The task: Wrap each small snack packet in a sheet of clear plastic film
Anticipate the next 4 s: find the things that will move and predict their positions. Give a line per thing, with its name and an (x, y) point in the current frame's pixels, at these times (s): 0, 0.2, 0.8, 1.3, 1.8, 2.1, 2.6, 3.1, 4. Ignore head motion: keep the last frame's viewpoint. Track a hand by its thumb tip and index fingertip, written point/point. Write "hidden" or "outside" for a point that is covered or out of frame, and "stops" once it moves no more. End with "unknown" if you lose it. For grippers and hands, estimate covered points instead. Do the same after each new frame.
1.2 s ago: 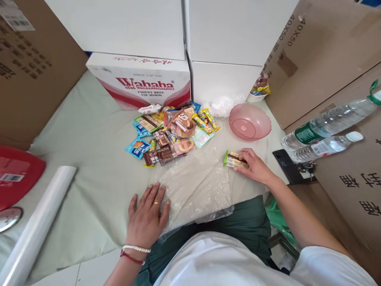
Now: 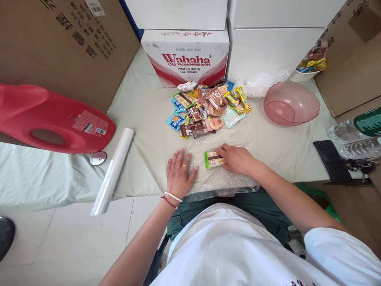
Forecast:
green-ended snack bar packet: (217, 159) (217, 159) (216, 159) (217, 158) (219, 160) (218, 161) (224, 159) stops
clear plastic film sheet: (221, 169) (221, 169) (218, 167) (220, 166) (221, 165) (221, 164) (220, 165) (219, 153) (213, 148)
left hand: (195, 166)/(189, 154) (196, 164)/(190, 159) (180, 162)/(176, 157) (197, 162)/(196, 152) (191, 160)/(186, 149) (191, 161)/(186, 149) (187, 190)/(201, 176) (193, 159)/(192, 163) (216, 166)/(225, 156)
right hand: (225, 163)/(218, 154) (225, 164)/(217, 153) (225, 163)/(218, 153) (226, 162)/(218, 153) (229, 163)/(221, 156) (228, 164)/(221, 156) (240, 184)/(235, 166) (246, 154)/(241, 155) (222, 142)/(221, 137)

